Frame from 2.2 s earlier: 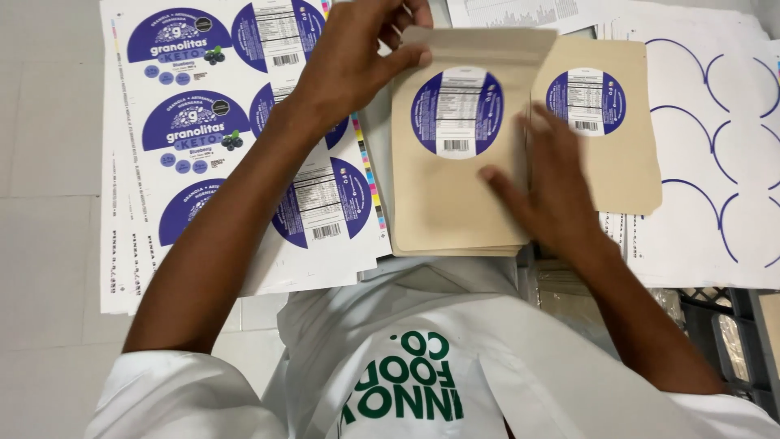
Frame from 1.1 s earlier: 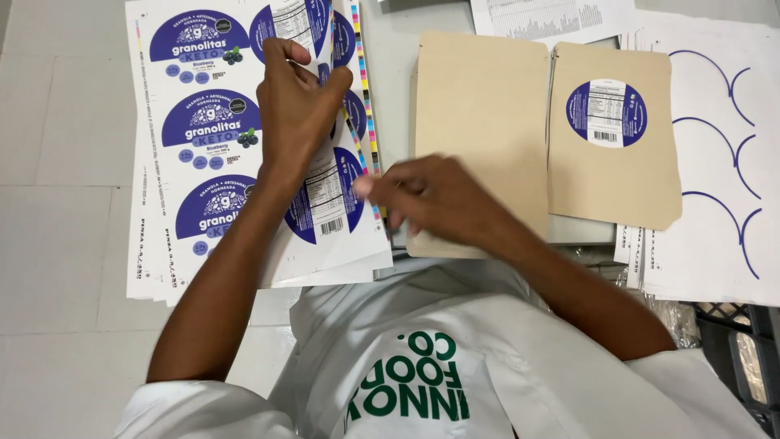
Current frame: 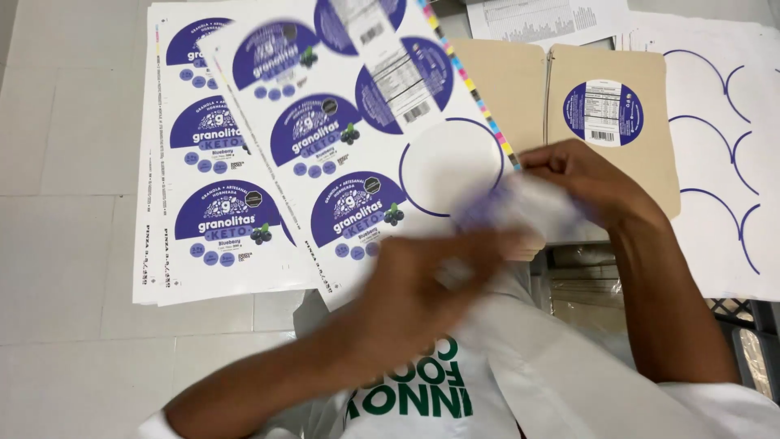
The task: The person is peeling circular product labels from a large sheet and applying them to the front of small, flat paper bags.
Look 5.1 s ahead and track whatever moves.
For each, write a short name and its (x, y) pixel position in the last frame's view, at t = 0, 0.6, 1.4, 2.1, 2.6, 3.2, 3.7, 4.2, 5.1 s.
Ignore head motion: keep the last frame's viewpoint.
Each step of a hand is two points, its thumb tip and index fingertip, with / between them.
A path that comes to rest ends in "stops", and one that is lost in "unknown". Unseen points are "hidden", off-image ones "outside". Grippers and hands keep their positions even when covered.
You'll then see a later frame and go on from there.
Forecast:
kraft paper bag: (512, 116) (512, 116) (512, 116) (512, 116) (512, 116) (512, 116) (512, 116) (484, 147) (619, 138)
printed label sheet: (353, 137) (383, 145) (447, 162) (438, 161) outside outside hidden hidden hidden
round purple nutrition label: (522, 213) (568, 388) stops
round purple nutrition label: (405, 85) (424, 87) (400, 388) (400, 388) (400, 388) (400, 388) (400, 388) (400, 388) (479, 154)
round purple nutrition label: (361, 15) (361, 15) (361, 15) (347, 9) (336, 4) (490, 131) (474, 122) (481, 120) (615, 115)
left hand: (496, 261)/(508, 268) (450, 143)/(438, 111) (362, 363)/(434, 294) (429, 13)/(409, 46) outside (456, 104)/(440, 125) (444, 85)/(426, 57) (453, 65)/(430, 65) (449, 108)/(437, 122)
right hand: (504, 178)/(502, 190) (459, 153)/(435, 126) (503, 96)/(496, 95) (518, 100)/(503, 83) outside (532, 103)/(523, 138) (499, 103)/(520, 106) (510, 177)/(542, 128) (526, 117)/(517, 152)

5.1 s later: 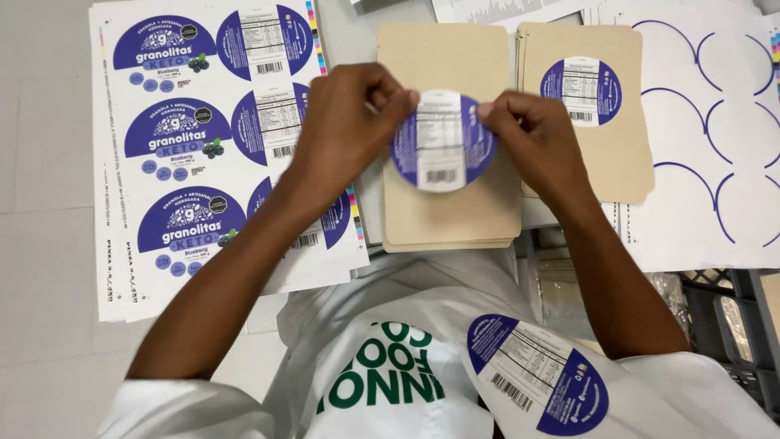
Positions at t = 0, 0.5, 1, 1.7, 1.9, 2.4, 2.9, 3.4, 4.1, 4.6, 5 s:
kraft paper bag: (450, 134) (450, 134) (452, 130) (590, 119) (590, 119) (590, 119) (590, 119) hidden hidden hidden hidden
kraft paper bag: hidden hidden hidden (446, 126) (446, 126) (446, 126) (446, 132) (586, 119) (566, 92) stops
printed label sheet: (232, 149) (232, 149) (232, 149) (232, 149) (232, 149) (232, 149) (232, 149) (234, 142) (228, 115) (311, 128) (327, 117)
round purple nutrition label: (537, 373) (537, 373) (537, 373) (544, 256) (473, 151) (441, 109) (441, 111) (585, 100) (559, 76) stops
round purple nutrition label: (442, 141) (442, 111) (447, 103) (587, 98) (587, 98) (587, 98) (587, 98) hidden hidden hidden hidden
round purple nutrition label: (299, 213) (299, 213) (299, 213) (299, 213) (299, 213) (299, 213) (299, 213) (299, 213) (306, 147) (299, 108) (541, 340)
left hand: (412, 95)/(401, 111) (413, 75)/(398, 30) (417, 39)/(387, 47) (493, 213)/(503, 220) (449, 115)/(440, 126) (415, 73)/(395, 65) (417, 45)/(386, 44) (357, 150)/(321, 124) (366, 175)/(342, 138) (275, 110)/(302, 128) (501, 301)/(512, 250)
right hand: (493, 99)/(487, 136) (475, 85)/(497, 110) (472, 157)/(498, 112) (632, 102)/(638, 95) (546, 99)/(519, 136) (475, 75)/(497, 98) (463, 175)/(480, 125) (657, 108)/(685, 94) (360, 168)/(343, 163) (469, 171)/(458, 175) (419, 114)/(412, 112)

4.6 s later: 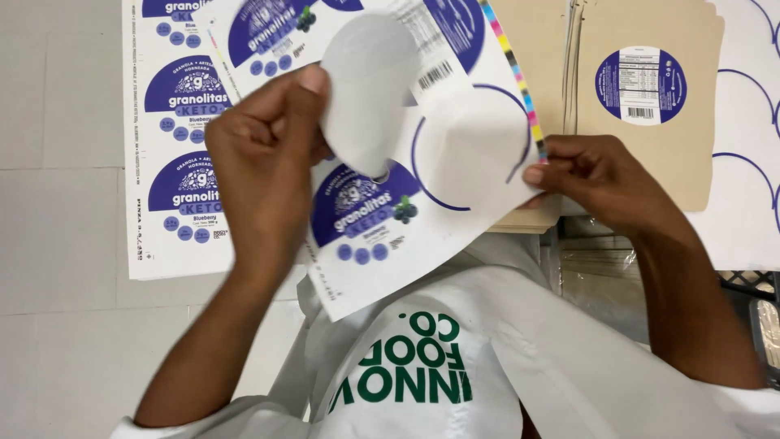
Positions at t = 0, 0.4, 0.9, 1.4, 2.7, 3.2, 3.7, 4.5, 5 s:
printed label sheet: (372, 116) (385, 105) (405, 126) (417, 137) (471, 125) (451, 117) hidden hidden hidden
round purple nutrition label: (369, 95) (595, 376) (606, 372) stops
round purple nutrition label: (436, 39) (436, 39) (463, 79) (479, 90) (436, 366) stops
round purple nutrition label: (329, 23) (329, 23) (329, 23) (329, 23) outside outside outside (497, 89) (489, 81)
left hand: (341, 95)/(363, 116) (555, 328)/(568, 271) (447, 118)/(451, 106) (450, 115)/(453, 101) (511, 53)/(507, 6) outside outside (457, 51)/(436, 81) (454, 39)/(434, 33)
right hand: (526, 177)/(512, 180) (481, 111)/(472, 108) (499, 131)/(483, 111) (506, 143)/(494, 132) (522, 69)/(507, 43) (516, 63)/(506, 53) outside (541, 47)/(557, 94) (531, 50)/(557, 71)

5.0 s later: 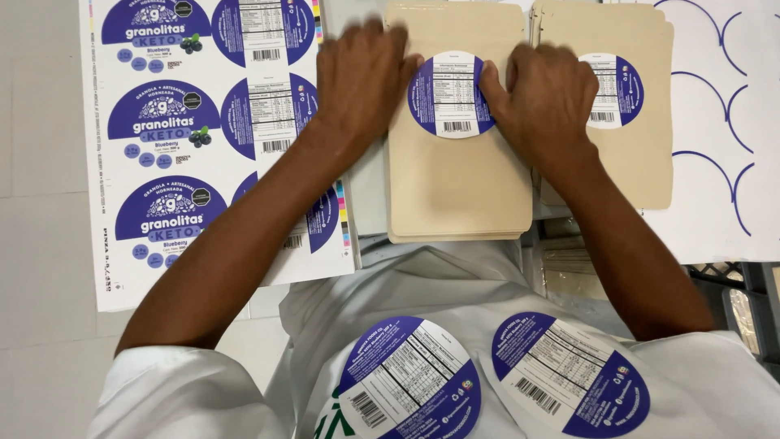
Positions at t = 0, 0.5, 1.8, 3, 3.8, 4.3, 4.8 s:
kraft paper bag: (458, 119) (464, 117) (611, 95) hidden hidden hidden hidden
kraft paper bag: hidden hidden (460, 122) (607, 87) (605, 98) stops
round purple nutrition label: (570, 374) (570, 374) (570, 374) (570, 373) (475, 122) (456, 96) (453, 96)
round purple nutrition label: (408, 378) (408, 378) (457, 100) (603, 56) (601, 79) stops
round purple nutrition label: (453, 95) (460, 91) (609, 65) hidden hidden hidden hidden
left hand: (415, 58)/(394, 54) (422, 27)/(394, 27) (404, 75)/(409, 61) (570, 304)/(502, 295) (439, 78)/(433, 106) (426, 64)/(408, 65) (419, 40)/(415, 11)
right hand: (488, 66)/(513, 85) (485, 156)/(521, 95) (495, 61)/(503, 87) (672, 95)/(677, 93) (515, 78)/(515, 106) (481, 60)/(506, 84) (453, 173)/(462, 113)

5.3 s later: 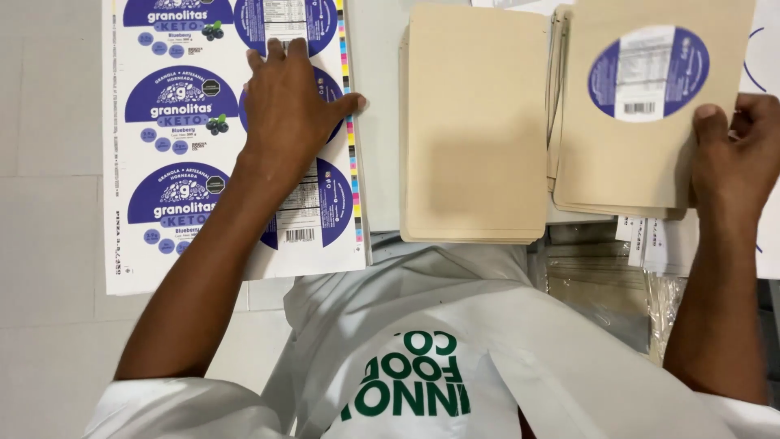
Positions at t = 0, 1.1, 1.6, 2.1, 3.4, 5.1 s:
printed label sheet: (238, 122) (237, 125) (290, 120) (358, 127) (434, 86) hidden
round purple nutrition label: (647, 73) (637, 89) stops
round purple nutrition label: (300, 205) (300, 205) (360, 179) (582, 391) stops
round purple nutrition label: (285, 19) (285, 19) (285, 19) (285, 19) (285, 19) (482, 88)
left hand: (361, 94)/(304, 54) (377, 248)/(379, 231) (347, 184)/(353, 162) outside (374, 326)/(443, 271) (485, 158)/(503, 124)
right hand: (708, 110)/(723, 104) (373, 202)/(358, 230) (411, 205)/(391, 202) (524, 136)/(507, 141) (522, 53)/(514, 63) (519, 72)/(520, 107)

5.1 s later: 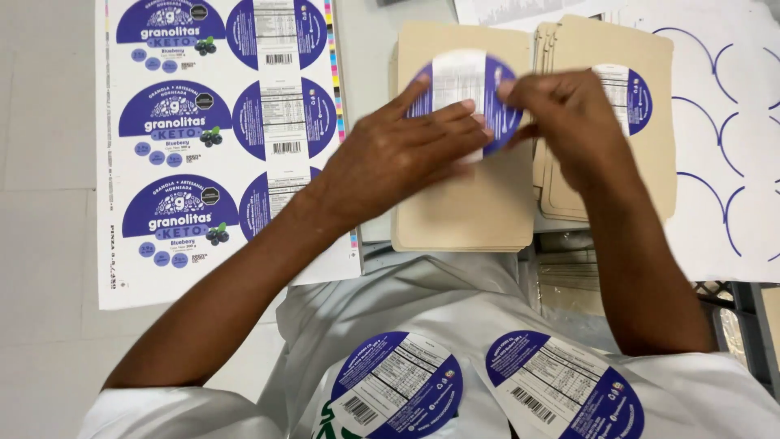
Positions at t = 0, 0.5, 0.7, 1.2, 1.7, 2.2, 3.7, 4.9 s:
kraft paper bag: (464, 152) (464, 152) (464, 152) (465, 134) (617, 93) (621, 113) hidden hidden
kraft paper bag: hidden hidden hidden hidden (469, 133) (469, 133) (612, 95) (613, 113)
round purple nutrition label: (564, 389) (564, 389) (564, 389) (564, 389) (564, 389) (564, 389) (575, 388) (463, 110)
round purple nutrition label: (396, 385) (396, 385) (396, 385) (396, 385) (402, 381) (454, 142) (613, 64) (607, 91)
round purple nutrition label: (463, 104) (470, 108) (464, 108) (460, 107) (618, 63) (617, 88) hidden hidden
left hand: (470, 168)/(485, 136) (440, 70)/(420, 87) (440, 75)/(417, 78) (415, 55)/(406, 30) (409, 332)/(380, 354) (428, 99)/(419, 110) (560, 315)/(496, 349) (428, 72)/(412, 32)
right hand: (499, 87)/(501, 120) (512, 82)/(519, 119) (502, 87)/(520, 127) (455, 197)/(445, 145) (680, 112)/(686, 108) (533, 102)/(498, 144) (686, 115)/(687, 105) (496, 85)/(525, 119)

